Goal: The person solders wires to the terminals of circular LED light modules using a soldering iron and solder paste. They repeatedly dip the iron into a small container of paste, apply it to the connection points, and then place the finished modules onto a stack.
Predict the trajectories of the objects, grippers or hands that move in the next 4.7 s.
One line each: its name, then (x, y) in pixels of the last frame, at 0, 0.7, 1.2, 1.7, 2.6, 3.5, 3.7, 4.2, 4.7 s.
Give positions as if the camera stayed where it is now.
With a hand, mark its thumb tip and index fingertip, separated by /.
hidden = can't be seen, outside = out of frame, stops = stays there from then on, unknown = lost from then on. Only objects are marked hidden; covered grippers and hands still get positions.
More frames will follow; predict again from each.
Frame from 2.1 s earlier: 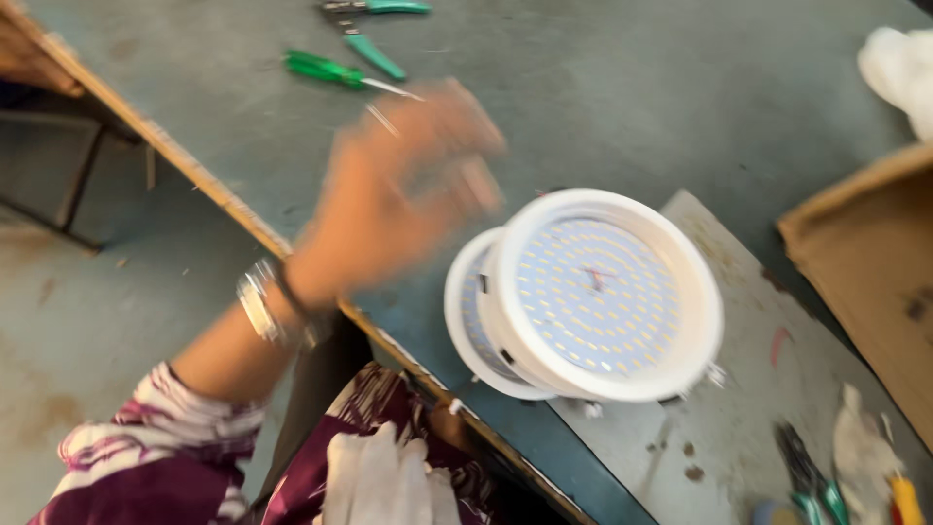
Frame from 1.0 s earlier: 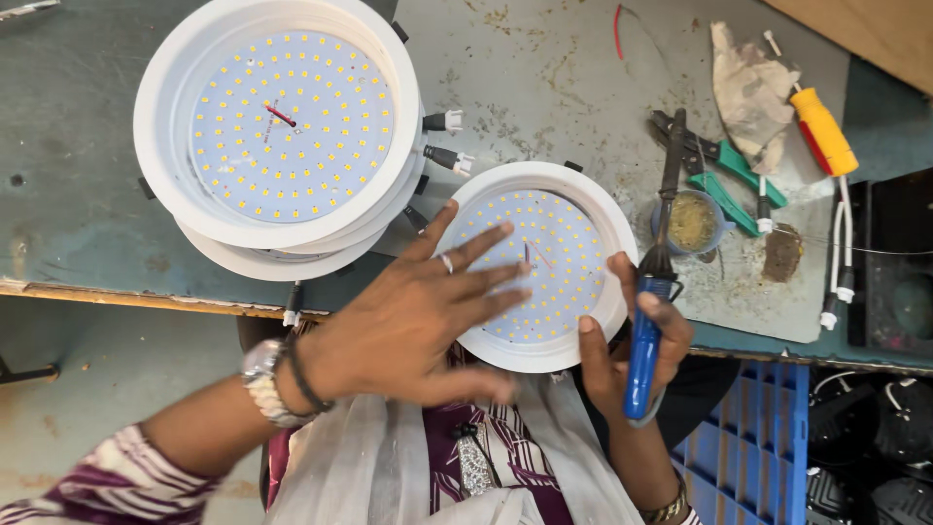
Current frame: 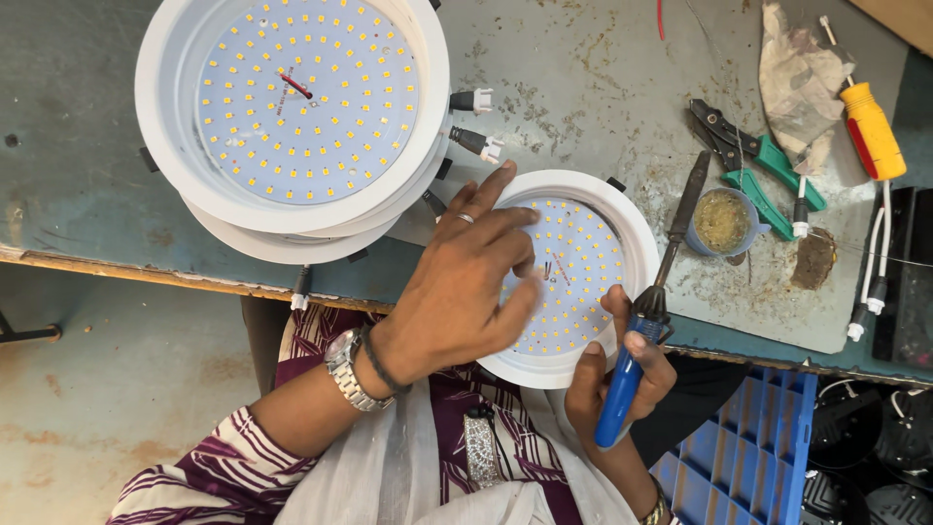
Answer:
blue-handled soldering iron: (649, 311) (652, 306) (636, 304) (827, 208) (713, 209) (696, 210) (785, 210) (893, 202) (779, 335)
small round tub of solder paste: (722, 222) (722, 222) (722, 222) (717, 225) (606, 282) (593, 281) (657, 269) (730, 223) (730, 223)
round white LED light module: (553, 279) (551, 280) (537, 275) (537, 276) (524, 266) (519, 268) (525, 264) (541, 266) (542, 264)
left hand: (531, 278)/(529, 266) (532, 264)/(527, 253) (534, 297)/(537, 287) (537, 278)/(521, 274) (554, 276)/(554, 264) (560, 272)/(552, 265) (554, 268)/(545, 264) (544, 262)/(535, 263) (543, 262)/(537, 263)
right hand: (595, 344)/(629, 339) (595, 341)/(632, 336) (573, 331)/(620, 333) (678, 252)/(806, 214) (599, 321)/(683, 252) (591, 323)/(672, 256) (649, 303)/(770, 250) (752, 238)/(877, 224) (850, 342)/(832, 344)

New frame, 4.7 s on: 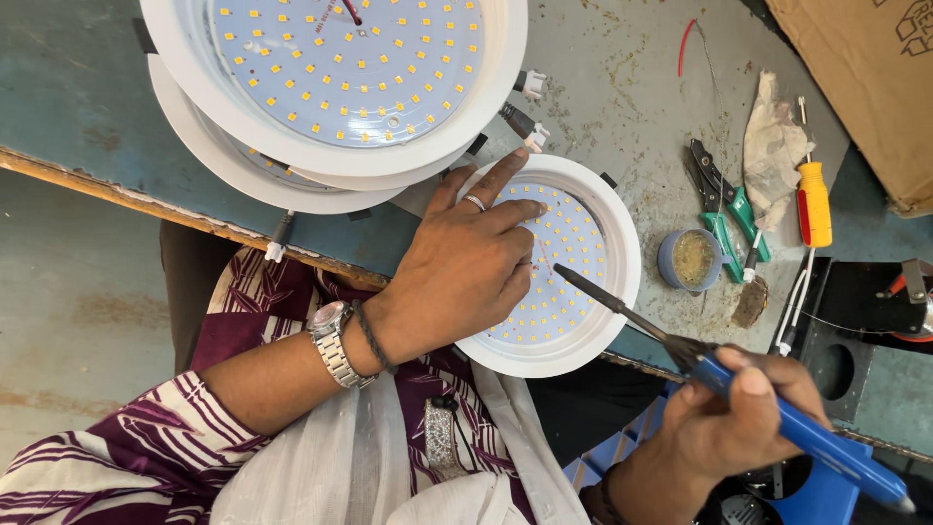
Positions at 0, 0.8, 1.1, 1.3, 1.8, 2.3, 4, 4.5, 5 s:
blue-handled soldering iron: (707, 363) (680, 346) (700, 342) (704, 336) (694, 332) (706, 334) (810, 304) (675, 275) (659, 291)
round white LED light module: (340, 28) (340, 28) (340, 28) (340, 28) (340, 28) (340, 28) hidden (579, 313) (580, 306)
right hand: (764, 378)/(746, 378) (712, 346)/(727, 344) (749, 339)/(734, 347) (762, 337)/(760, 340) (737, 327)/(733, 337) (761, 332)/(755, 337) (802, 373)/(825, 322) (642, 318)/(664, 282) (619, 331)/(648, 303)

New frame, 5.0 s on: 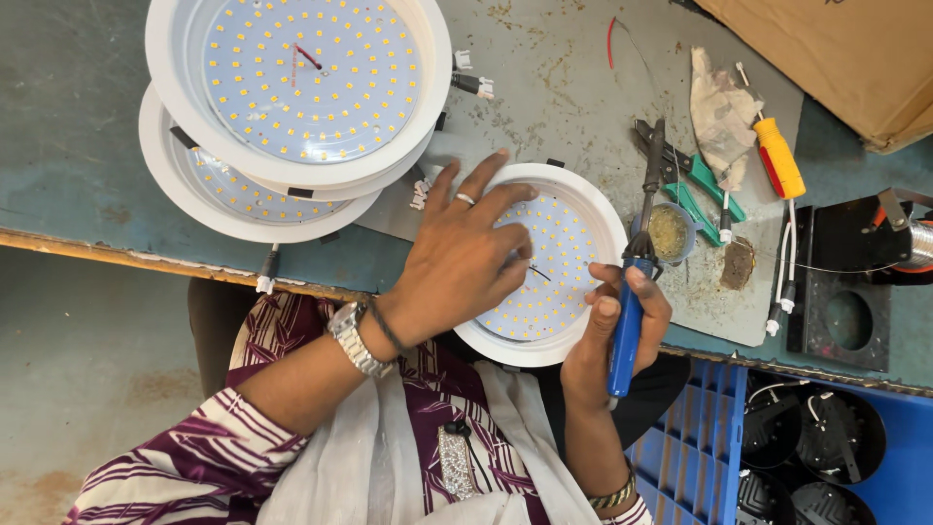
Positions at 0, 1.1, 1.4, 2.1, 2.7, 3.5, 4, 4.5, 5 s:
blue-handled soldering iron: (640, 258) (742, 210) (741, 202) (669, 241) (653, 232) (850, 232) (809, 229) (722, 329) (699, 318)
small round tub of solder paste: (666, 233) (663, 232) (663, 229) (585, 292) (567, 285) (716, 243) (671, 232) stops
left hand: (521, 264)/(518, 255) (526, 286)/(514, 278) (528, 273)/(517, 268) (525, 279)/(522, 278) (529, 277)/(526, 273) (521, 270)/(517, 278) (520, 270)/(516, 269) stops
right hand: (607, 303)/(634, 274) (635, 255)/(725, 213) (634, 247)/(720, 212) (573, 332)/(656, 272) (559, 326)/(634, 266) (693, 261)/(812, 258) (735, 264)/(822, 246) (776, 329)/(787, 328) (742, 310)/(738, 320)

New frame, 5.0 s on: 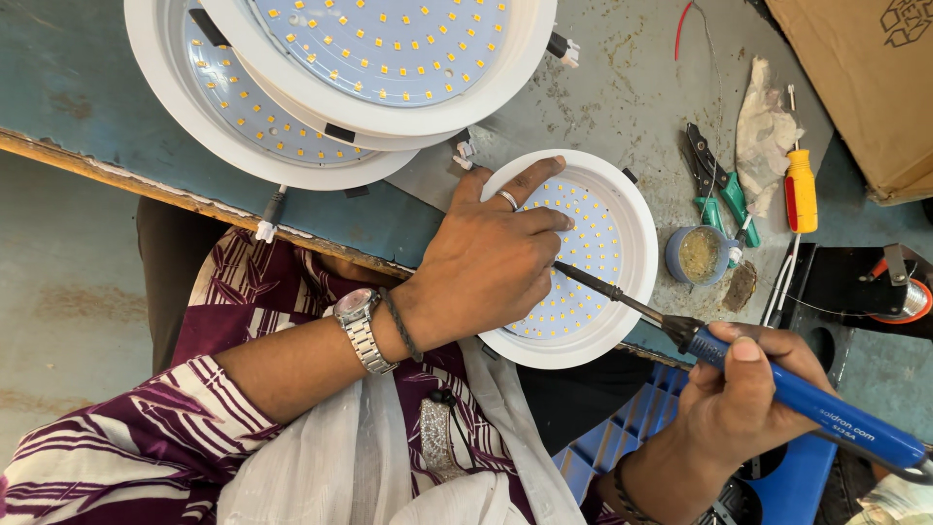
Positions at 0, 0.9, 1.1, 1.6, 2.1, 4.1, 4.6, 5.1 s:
blue-handled soldering iron: (703, 343) (722, 343) (724, 344) (735, 346) hidden (752, 422) (780, 466) (814, 436)
left hand: (532, 265)/(534, 258) (535, 265)/(535, 261) (535, 264)/(534, 260) (537, 266)/(537, 257) (484, 332)/(494, 318) unknown
right hand: (750, 345)/(739, 351) (778, 350)/(776, 349) (780, 351)/(784, 352) (797, 362)/(801, 361) (596, 251)/(586, 253) (767, 492)/(724, 451) outside/(787, 476) (829, 488)/(827, 443)

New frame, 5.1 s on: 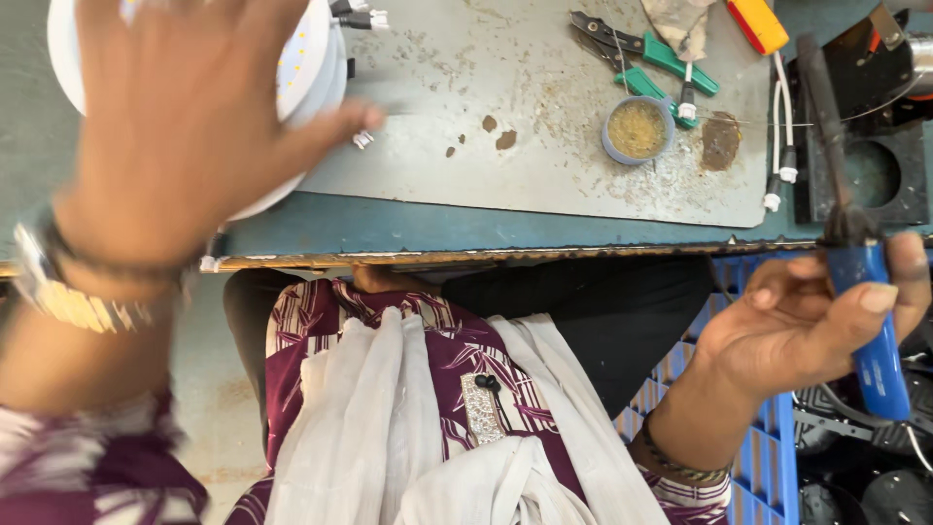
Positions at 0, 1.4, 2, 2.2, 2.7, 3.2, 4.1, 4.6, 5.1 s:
blue-handled soldering iron: (853, 244) (574, 209) (573, 161) (562, 208) (641, 140) (599, 153) stops
round white LED light module: (189, 36) (448, 192) (465, 166) (459, 165) stops
right hand: (886, 291)/(881, 247) (507, 257)/(554, 233) (542, 218)/(558, 183) (509, 250)/(536, 232) (551, 208)/(620, 171) (551, 214)/(580, 179) stops

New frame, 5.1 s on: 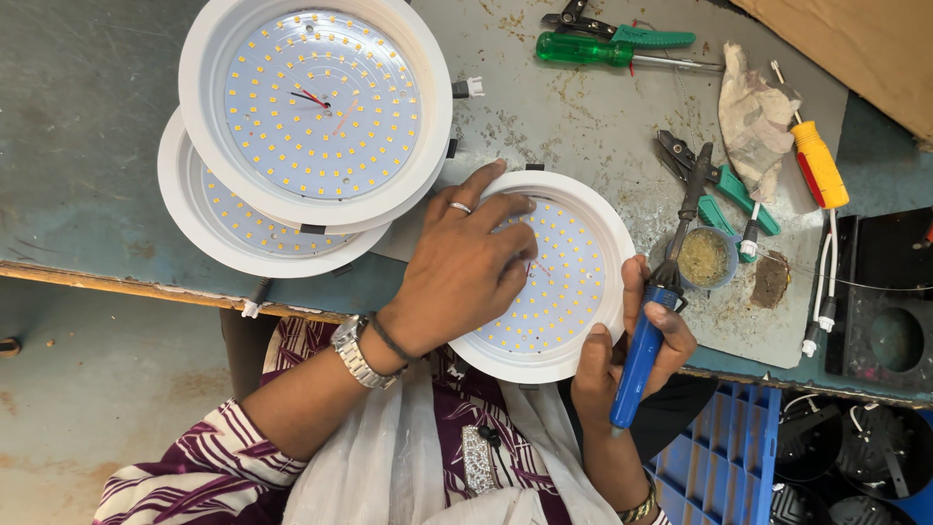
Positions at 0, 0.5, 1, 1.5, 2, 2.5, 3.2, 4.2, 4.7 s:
blue-handled soldering iron: (665, 287) (666, 287) (825, 289) (855, 253) (702, 239) (680, 228) (679, 232) (805, 207) (789, 348)
small round tub of solder paste: (704, 258) (704, 258) (704, 258) (715, 266) (589, 288) (563, 281) (556, 279) (672, 225) (661, 230)
left hand: (517, 265)/(519, 257) (529, 297)/(532, 289) (521, 281)/(508, 279) (511, 281)/(519, 283) (524, 275)/(526, 273) (528, 281)/(530, 274) (530, 282)/(529, 272) (523, 271)/(521, 264) (523, 269)/(519, 262)
right hand: (601, 325)/(645, 310) (603, 325)/(648, 311) (679, 302)/(779, 302) (684, 282)/(824, 267) (575, 328)/(670, 275) (569, 325)/(656, 265) (563, 323)/(650, 266) (670, 248)/(783, 225) (848, 376)/(840, 347)

